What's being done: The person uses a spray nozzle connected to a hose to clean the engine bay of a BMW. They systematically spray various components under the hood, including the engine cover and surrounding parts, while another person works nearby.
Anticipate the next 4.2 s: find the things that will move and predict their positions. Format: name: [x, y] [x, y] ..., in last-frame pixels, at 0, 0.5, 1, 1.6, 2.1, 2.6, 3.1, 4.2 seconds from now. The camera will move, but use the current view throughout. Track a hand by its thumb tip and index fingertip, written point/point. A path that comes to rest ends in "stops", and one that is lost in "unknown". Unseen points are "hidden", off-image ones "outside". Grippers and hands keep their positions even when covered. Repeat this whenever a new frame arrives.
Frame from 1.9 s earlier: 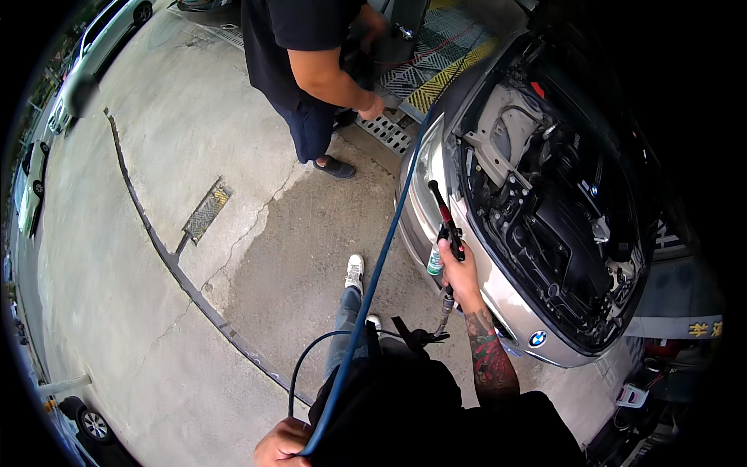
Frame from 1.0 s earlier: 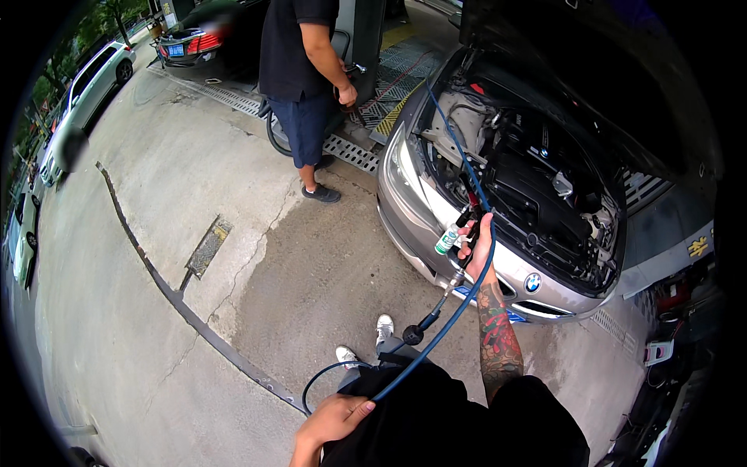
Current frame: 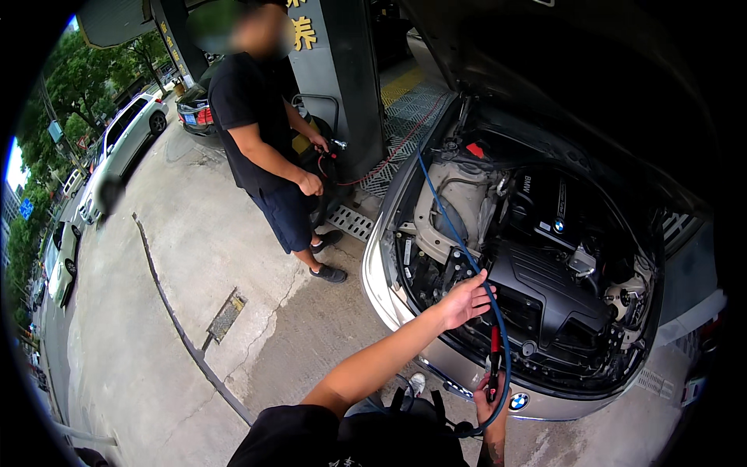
red and black spray gun with small bottle: [494, 365] [480, 334] [465, 280] [466, 287] [483, 339] [500, 352] [494, 362] [487, 322]
long blue hose: [489, 294] [379, 287] [382, 316] [386, 319] [411, 326] [426, 329] [388, 330] [383, 332]
left hand: [480, 272]/[486, 283] [393, 287]/[405, 278] [391, 326]/[400, 317] [396, 335]/[404, 324] [416, 341]/[423, 323] [433, 344]/[435, 326] [398, 346]/[402, 330] [389, 344]/[397, 329]
right hand: [473, 390]/[486, 379] [474, 338]/[474, 346] [461, 281]/[465, 295] [462, 291]/[466, 303] [476, 348]/[477, 348] [487, 369]/[490, 365] [490, 371]/[492, 374] [481, 323]/[485, 330]

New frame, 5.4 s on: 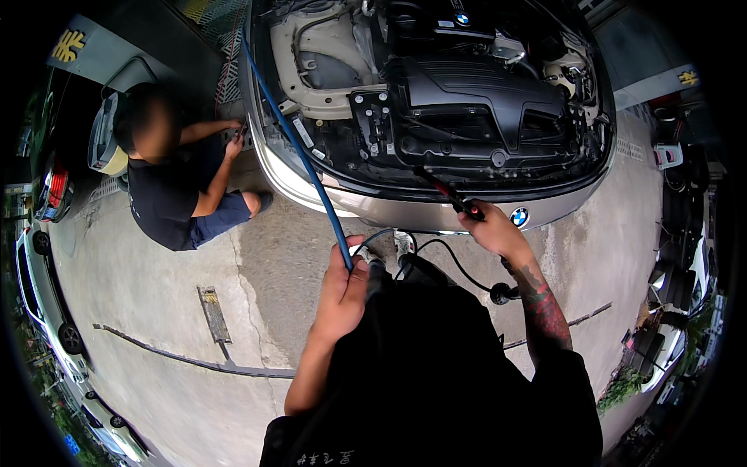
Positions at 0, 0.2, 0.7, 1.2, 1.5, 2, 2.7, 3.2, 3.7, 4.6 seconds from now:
red and black spray gun with small bottle: [462, 203] [483, 211] [543, 218] [585, 206] [606, 195] [618, 177] [614, 158] [595, 171] [554, 172] [494, 118]
long blue hose: [347, 255] [350, 253] [360, 240] [393, 221] [397, 213] [398, 207] [396, 206] [399, 213] [398, 222] [381, 234]
left hand: [364, 264]/[360, 240] [369, 264]/[365, 237] [383, 252]/[376, 227] [412, 221]/[395, 204] [414, 213]/[398, 196] [413, 207]/[398, 190] [412, 209]/[398, 191] [415, 213]/[400, 196] [415, 222]/[402, 205] [401, 237]/[392, 217]
right hand: [461, 214]/[466, 210] [481, 223]/[486, 223] [541, 223]/[540, 227] [585, 212]/[583, 219] [604, 199]/[601, 207] [618, 181]/[619, 188] [613, 161]/[613, 169] [597, 176]/[592, 181] [557, 180]/[554, 178] [491, 122]/[503, 136]

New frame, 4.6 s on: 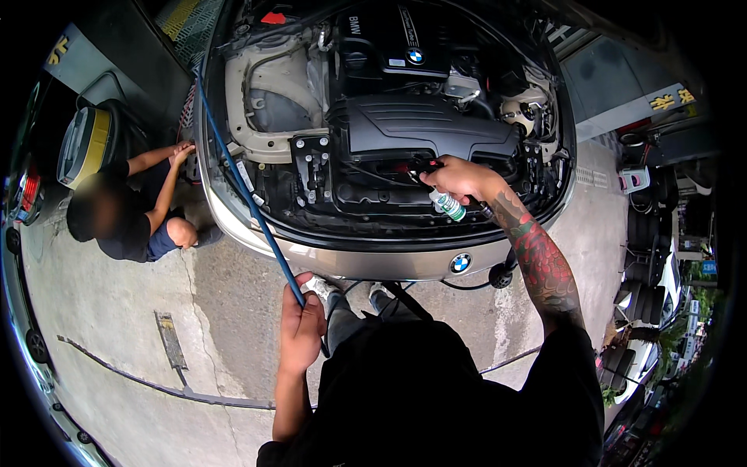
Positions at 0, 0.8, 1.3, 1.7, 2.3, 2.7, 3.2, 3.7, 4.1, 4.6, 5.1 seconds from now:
red and black spray gun with small bottle: [427, 169] [378, 157] [381, 179] [441, 223] [538, 215] [547, 204] [556, 192] [559, 204] [546, 192] [547, 202] [570, 238]
long blue hose: [298, 293] [289, 294] [287, 292] [291, 292] [322, 272] [330, 261] [359, 248] [374, 252] [366, 258] [344, 247] [358, 238]
left hand: [316, 297]/[310, 276] [306, 303]/[302, 277] [305, 304]/[300, 274] [310, 302]/[306, 274] [339, 272]/[329, 253] [345, 261]/[333, 244] [373, 246]/[361, 229] [390, 252]/[376, 231] [382, 262]/[368, 240] [361, 249]/[346, 227] [376, 242]/[362, 217]
right hand: [424, 174]/[436, 188] [374, 167]/[381, 173] [378, 190]/[386, 191] [439, 235]/[445, 233] [536, 222]/[536, 224] [546, 207]/[544, 209] [556, 196]/[554, 198] [557, 209]/[555, 208] [543, 196]/[543, 198] [546, 208]/[546, 208] [568, 242]/[566, 250]

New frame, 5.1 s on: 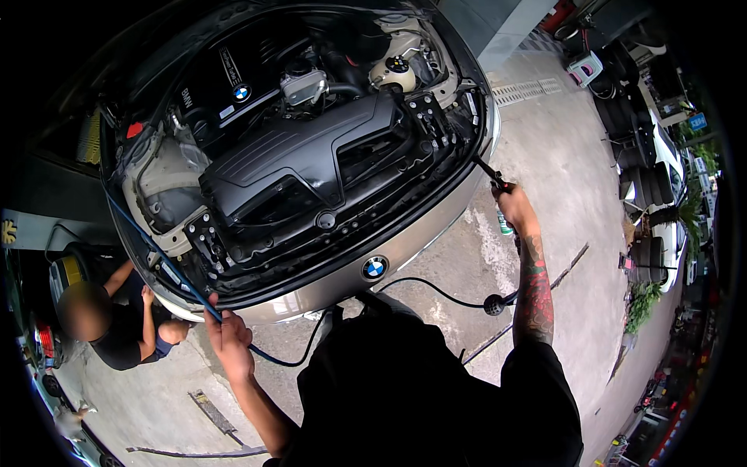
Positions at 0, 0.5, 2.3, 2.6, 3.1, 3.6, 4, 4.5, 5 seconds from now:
red and black spray gun with small bottle: [497, 182] [493, 182] [231, 256] [203, 270] [185, 262] [184, 272] [178, 273] [172, 283] [164, 280]
long blue hose: [215, 313] [220, 312] [244, 350] [237, 350] [222, 357] [216, 361] [215, 361] [214, 365] [208, 371]
left hand: [228, 311]/[216, 293] [232, 308]/[218, 291] [259, 355]/[244, 336] [251, 358]/[230, 336] [236, 370]/[214, 345] [229, 374]/[207, 349] [229, 377]/[207, 351] [227, 380]/[205, 353] [221, 382]/[198, 357]
right hand: [495, 189]/[499, 198] [491, 189]/[494, 197] [230, 267]/[245, 261] [202, 276]/[217, 279] [181, 270]/[196, 269] [183, 282]/[196, 275] [179, 285]/[190, 270] [172, 292]/[184, 284] [165, 289]/[179, 284]

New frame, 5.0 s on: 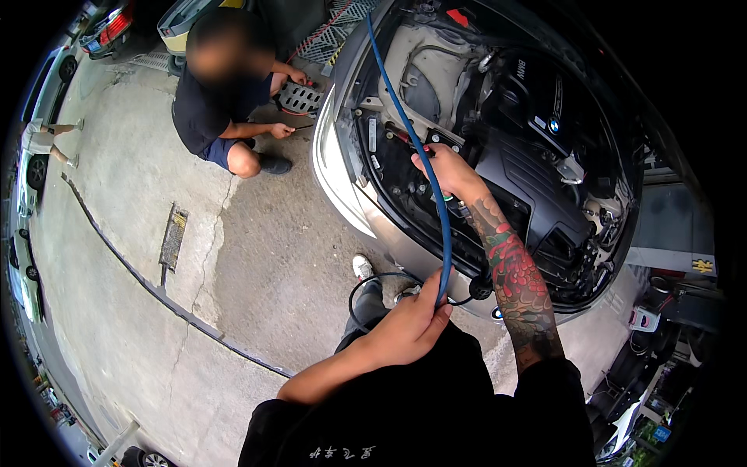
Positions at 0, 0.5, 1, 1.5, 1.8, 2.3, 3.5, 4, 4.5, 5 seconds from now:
red and black spray gun with small bottle: [420, 149] [418, 146] [429, 161] [449, 190] [479, 158] [482, 150] [481, 129] [473, 131] [481, 136] [487, 130]
long blue hose: [442, 290] [454, 284] [462, 284] [459, 284] [451, 286] [448, 286] [446, 285] [445, 283] [448, 284] [444, 276]
left hand: [448, 310]/[450, 269] [458, 308]/[461, 265] [465, 308]/[468, 264] [462, 307]/[466, 262] [458, 307]/[460, 264] [455, 306]/[458, 264] [453, 307]/[453, 265] [451, 306]/[452, 264] [454, 304]/[456, 262] [452, 297]/[453, 258]
right hand: [414, 157]/[425, 170] [417, 158]/[425, 165] [429, 172]/[435, 177] [444, 197]/[445, 200] [477, 164]/[474, 173] [483, 156]/[480, 170] [477, 133]/[480, 149] [471, 137]/[471, 152] [474, 139]/[479, 154] [482, 131]/[485, 148]

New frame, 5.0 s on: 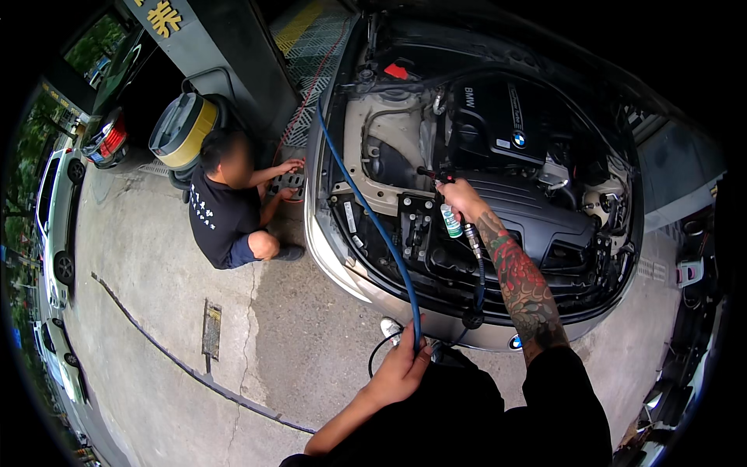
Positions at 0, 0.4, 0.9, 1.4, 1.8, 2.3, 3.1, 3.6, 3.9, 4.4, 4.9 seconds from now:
red and black spray gun with small bottle: [444, 180] [437, 173] [434, 169] [455, 169] [467, 165] [477, 153] [479, 149] [492, 150] [493, 150] [523, 157] [565, 178]
long blue hose: [417, 335] [421, 334] [421, 329] [431, 328] [426, 334] [426, 332] [425, 331] [424, 333] [423, 334] [420, 332] [413, 330]
left hand: [429, 352]/[423, 318] [432, 350]/[425, 314] [434, 346]/[425, 308] [443, 344]/[435, 303] [438, 350]/[431, 311] [437, 350]/[430, 313] [437, 349]/[429, 312] [436, 349]/[429, 312] [436, 350]/[430, 314] [434, 348]/[427, 313] [426, 344]/[421, 310]
right hand: [439, 183]/[447, 198] [436, 180]/[442, 194] [434, 177]/[436, 191] [454, 181]/[454, 190] [464, 175]/[464, 181] [474, 160]/[475, 172] [475, 156]/[476, 168] [488, 159]/[490, 161] [489, 161]/[490, 162] [518, 165]/[516, 169] [560, 183]/[555, 191]

